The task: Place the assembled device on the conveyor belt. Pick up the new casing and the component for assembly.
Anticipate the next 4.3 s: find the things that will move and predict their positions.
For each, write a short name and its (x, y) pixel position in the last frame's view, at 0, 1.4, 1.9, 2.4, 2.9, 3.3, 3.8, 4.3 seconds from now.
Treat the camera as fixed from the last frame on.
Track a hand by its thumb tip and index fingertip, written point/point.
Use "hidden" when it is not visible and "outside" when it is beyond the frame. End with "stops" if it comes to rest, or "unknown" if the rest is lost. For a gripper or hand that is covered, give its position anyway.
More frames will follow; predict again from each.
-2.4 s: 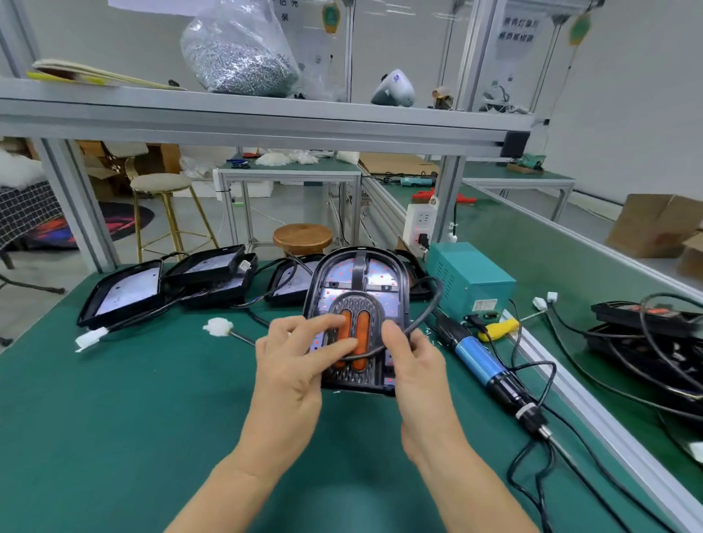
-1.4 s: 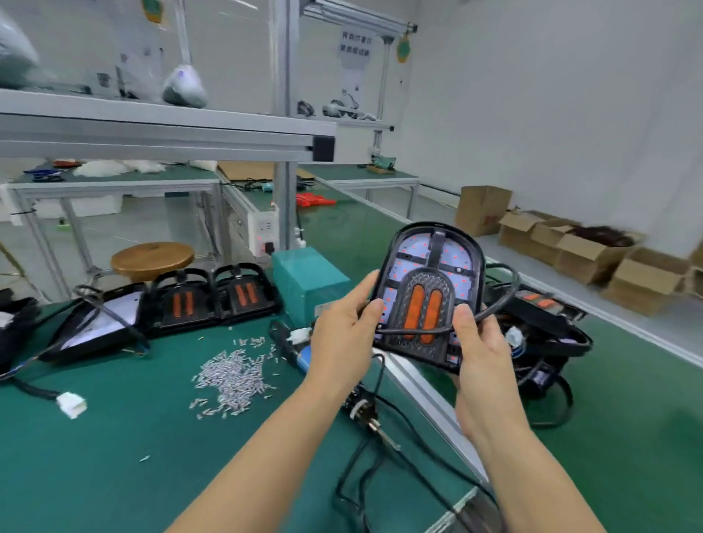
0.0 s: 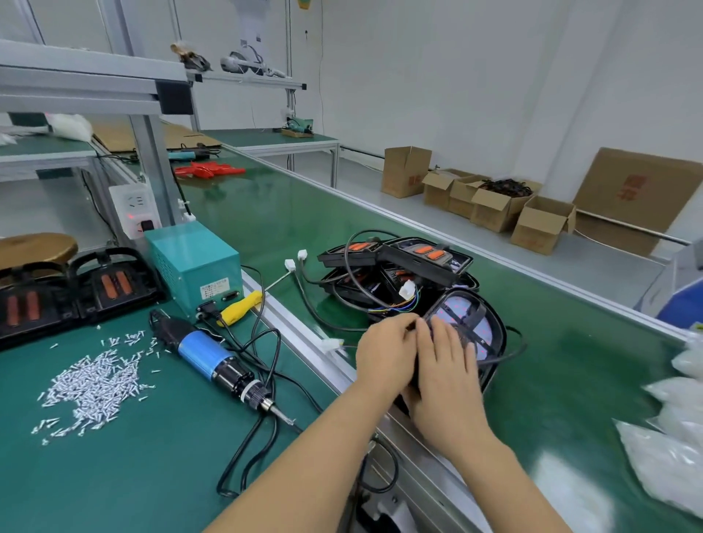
assembled black lamp with orange strips and cable: (461, 339) (457, 353) (457, 353) hidden hidden hidden hidden hidden
left hand: (412, 325)/(423, 318) (315, 357)/(325, 316) (70, 394)/(66, 334) outside outside outside outside outside
right hand: (406, 369)/(424, 313) (347, 320)/(367, 272) (88, 378)/(115, 315) outside outside outside outside outside

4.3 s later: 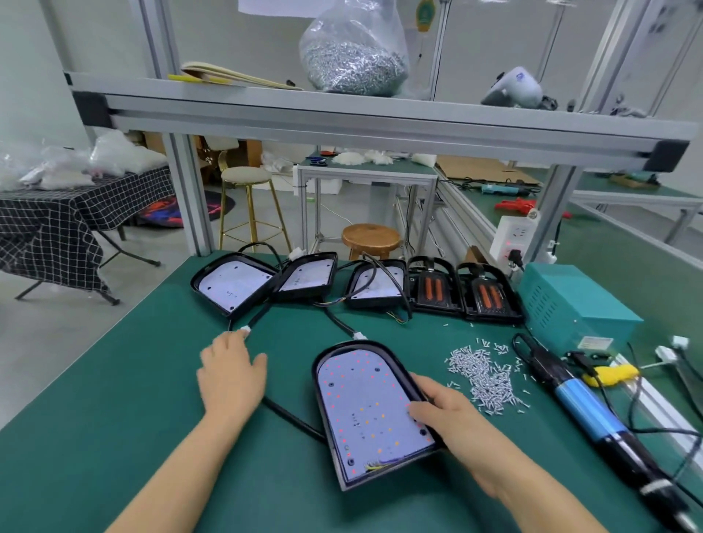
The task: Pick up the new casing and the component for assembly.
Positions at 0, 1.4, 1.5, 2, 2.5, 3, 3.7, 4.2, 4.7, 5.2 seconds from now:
black casing with white LED board and cable: (370, 412) (371, 403) (372, 401) (343, 388) (343, 388) (343, 388) (343, 388) (358, 386) (382, 403) (378, 404)
black casing with white LED board and cable: (234, 284) (276, 260) (278, 255) (289, 278) (275, 281) (299, 263) (271, 285) stops
left hand: (256, 356)/(242, 332) (246, 276)/(245, 266) (246, 270)/(251, 261) (247, 264)/(249, 279) (233, 299)/(244, 291) (209, 296)/(208, 294) (219, 314)/(240, 301) (250, 315)/(259, 323) (354, 385)/(343, 357) (356, 355)/(336, 331)
right hand: (409, 413)/(381, 387) (409, 404)/(381, 375) (409, 404)/(381, 376) (336, 313)/(341, 307) (297, 307)/(295, 310) (319, 279)/(321, 288) (302, 302)/(291, 296) (398, 386)/(400, 358) (430, 433)/(423, 411) (454, 299)/(447, 292)

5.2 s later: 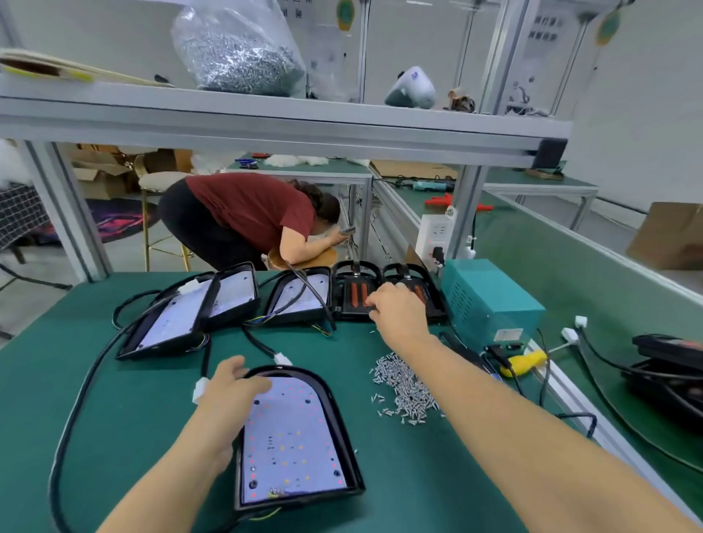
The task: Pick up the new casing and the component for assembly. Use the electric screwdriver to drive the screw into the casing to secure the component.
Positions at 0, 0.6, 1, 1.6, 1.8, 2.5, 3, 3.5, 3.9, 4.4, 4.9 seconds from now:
black casing with white LED board and cable: (292, 436) (291, 436) (288, 433) (277, 440) (279, 441) (289, 450) (298, 442) (313, 434) stops
black cover insert with two orange strips: (358, 292) (360, 293) (343, 284) (284, 445) (283, 443) (297, 450) (303, 444) (321, 432) stops
blue and black electric screwdriver: (483, 366) (483, 366) (483, 366) (483, 366) (483, 366) (483, 366) (501, 406) (506, 398) (535, 366) (537, 349) (535, 340)
left hand: (268, 382)/(249, 356) (267, 396)/(275, 377) (251, 374)/(238, 386) (253, 374)/(237, 374) (260, 392)/(269, 385) (250, 401)/(243, 405) (232, 404)/(239, 395) (275, 348)/(275, 337) (358, 363)/(366, 359) (367, 364)/(369, 368) (374, 349)/(366, 359)
right hand: (376, 305)/(370, 298) (387, 313)/(379, 307) (375, 320)/(382, 321) (333, 484)/(343, 484) (337, 484)/(345, 481) (337, 438)/(317, 424) (478, 391)/(503, 388) (485, 396)/(507, 385) (501, 327)/(502, 327) (524, 296)/(514, 293) (530, 283)/(535, 289)

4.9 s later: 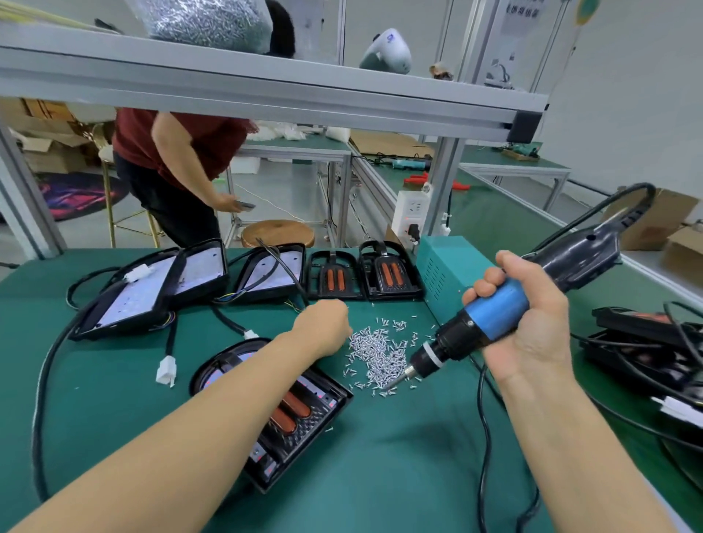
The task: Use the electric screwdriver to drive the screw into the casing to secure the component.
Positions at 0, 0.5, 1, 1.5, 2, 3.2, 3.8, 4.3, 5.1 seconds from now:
blue and black electric screwdriver: (500, 310) (469, 291) (483, 287) (481, 287) (479, 280) (463, 284) (446, 288) (368, 297) (341, 298)
small silver screw: hidden (305, 335) (340, 338) (333, 342) (325, 339) (319, 345) (306, 347) (278, 356) (264, 363)
left hand: (347, 325)/(339, 335) (296, 342)/(302, 337) (335, 359)/(346, 338) (339, 347)/(345, 335) (324, 349)/(330, 348) (317, 352)/(326, 347) (213, 337)/(202, 355) (251, 378)/(250, 356) (257, 373)/(256, 348)
right hand: (498, 255)/(502, 260) (479, 238)/(482, 249) (496, 237)/(501, 251) (491, 237)/(498, 253) (489, 228)/(494, 241) (474, 227)/(479, 237) (459, 242)/(463, 243) (368, 260)/(379, 251) (340, 262)/(349, 247)

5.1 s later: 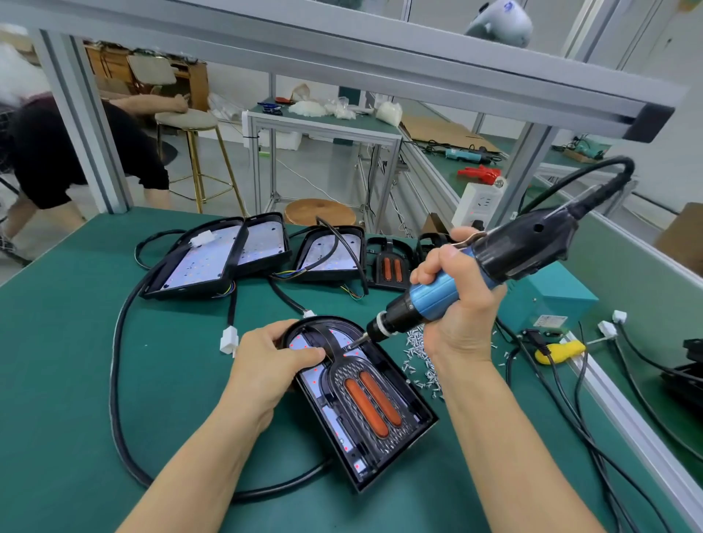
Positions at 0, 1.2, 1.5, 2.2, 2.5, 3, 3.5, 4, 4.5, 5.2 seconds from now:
black cover insert with two orange strips: (371, 401) (367, 393) (402, 411) (402, 411) (402, 411) (402, 411) (402, 411) (402, 411) (402, 411) (392, 406)
blue and black electric screwdriver: (437, 295) (524, 299) (586, 327) (637, 363) (640, 369) (660, 362) (661, 338) (663, 341) (622, 347) (543, 360)
small silver screw: hidden hidden hidden hidden hidden (440, 325) (420, 356) (418, 359) (421, 364) (435, 402)
left hand: (321, 357)/(323, 332) (303, 352)/(294, 333) (364, 338)/(372, 330) (403, 345)/(417, 355) (409, 355)/(416, 362) (440, 334)/(443, 324) (418, 368)/(427, 356) (416, 374)/(420, 358) (410, 367)/(421, 367) (392, 380)/(403, 388)
right hand: (434, 254)/(449, 239) (535, 257)/(551, 252) (606, 281)/(618, 281) (656, 316)/(672, 310) (656, 320)/(673, 314) (691, 312)/(693, 297) outside outside (648, 298)/(656, 288) (540, 317)/(561, 304)

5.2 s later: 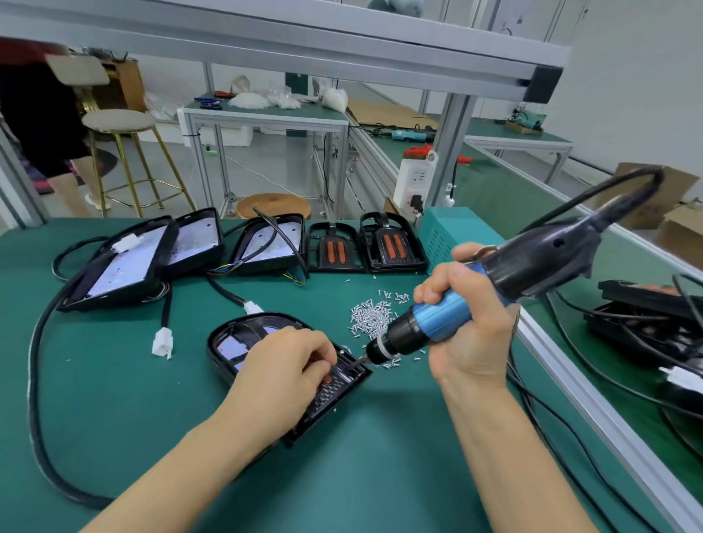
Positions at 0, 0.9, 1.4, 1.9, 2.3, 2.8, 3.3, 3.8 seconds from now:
black casing with white LED board and cable: (288, 371) (296, 375) (296, 375) (296, 375) (296, 375) (296, 375) (279, 371) (271, 376)
black cover insert with two orange strips: (321, 379) (312, 376) (312, 376) (312, 376) (312, 376) (312, 376) (300, 369) (294, 379)
blue and black electric screwdriver: (445, 312) (503, 314) (506, 325) (522, 297) (487, 291) (467, 299) (409, 337) (367, 364)
small silver screw: hidden hidden hidden (360, 329) (320, 351) (301, 362) (279, 421) hidden
left hand: (326, 355)/(337, 362) (339, 315)/(341, 326) (336, 330)/(342, 330) (357, 341)/(359, 329) (323, 359)/(324, 348) (301, 364)/(312, 368) (283, 386)/(293, 396) (277, 388)/(291, 397)
right hand: (439, 273)/(456, 258) (503, 272)/(519, 258) (500, 282)/(515, 269) (538, 252)/(545, 240) (507, 241)/(508, 227) (483, 245)/(489, 230) (397, 293)/(414, 268) (360, 314)/(367, 294)

